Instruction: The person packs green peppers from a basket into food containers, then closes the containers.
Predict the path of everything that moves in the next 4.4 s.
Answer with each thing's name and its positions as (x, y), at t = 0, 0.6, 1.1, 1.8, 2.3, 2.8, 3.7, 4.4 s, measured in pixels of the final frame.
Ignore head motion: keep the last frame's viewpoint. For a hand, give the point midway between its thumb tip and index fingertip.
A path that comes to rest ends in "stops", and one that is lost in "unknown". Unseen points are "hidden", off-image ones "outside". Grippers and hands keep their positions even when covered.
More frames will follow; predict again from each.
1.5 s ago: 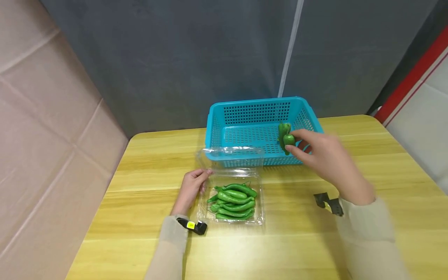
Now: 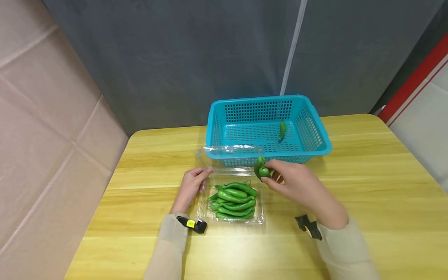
small bunch of green peppers: (261, 170) (242, 186) (229, 196) (222, 202) (219, 204) (218, 205) (220, 207) (227, 207)
right hand: (264, 178) (243, 194) (232, 206) (223, 213) (222, 214) (220, 213) (224, 206) (249, 184)

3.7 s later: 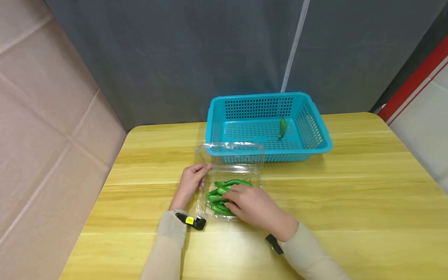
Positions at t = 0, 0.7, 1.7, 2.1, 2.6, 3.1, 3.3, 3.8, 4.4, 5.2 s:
right hand: (224, 204) (248, 182) (284, 160) (288, 156) (288, 152) (284, 140) (282, 139) (278, 136) (278, 135) (282, 142)

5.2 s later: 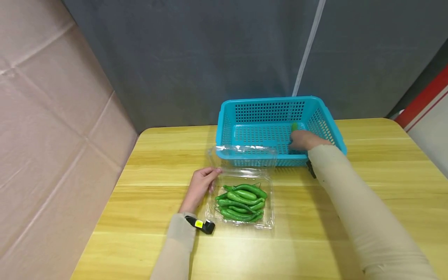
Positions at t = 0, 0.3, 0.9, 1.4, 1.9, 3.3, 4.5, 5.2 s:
long green pepper: (295, 128) (293, 130) (295, 133) (297, 135) (294, 133) (287, 138) (281, 139) (248, 165)
right hand: (293, 146) (295, 139) (302, 137) (305, 139) (303, 140) (295, 146) (290, 151) (261, 174)

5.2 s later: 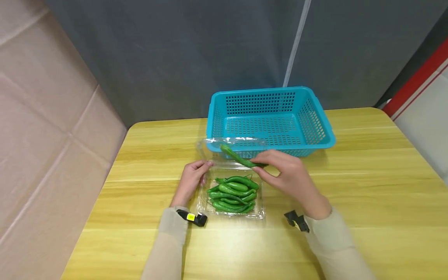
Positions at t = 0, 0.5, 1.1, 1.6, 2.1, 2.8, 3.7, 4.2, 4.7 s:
long green pepper: (239, 159) (231, 174) (229, 183) (229, 182) stops
left hand: (211, 164) (211, 164) (212, 164) (211, 164) (211, 164) (212, 164) (212, 164) (210, 164) (198, 155)
right hand: (253, 167) (242, 179) (238, 188) (237, 185) (241, 179) (268, 149) (263, 154) (266, 167) (265, 184)

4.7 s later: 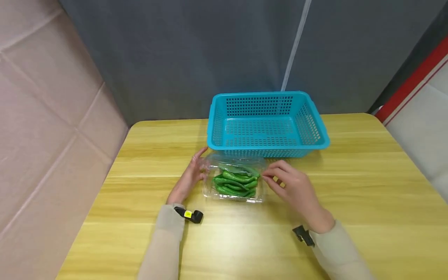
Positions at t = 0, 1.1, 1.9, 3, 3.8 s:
left hand: (199, 153) (202, 177) (202, 181) (203, 180) unknown
right hand: (263, 179) (256, 196) (260, 187) (262, 179) unknown

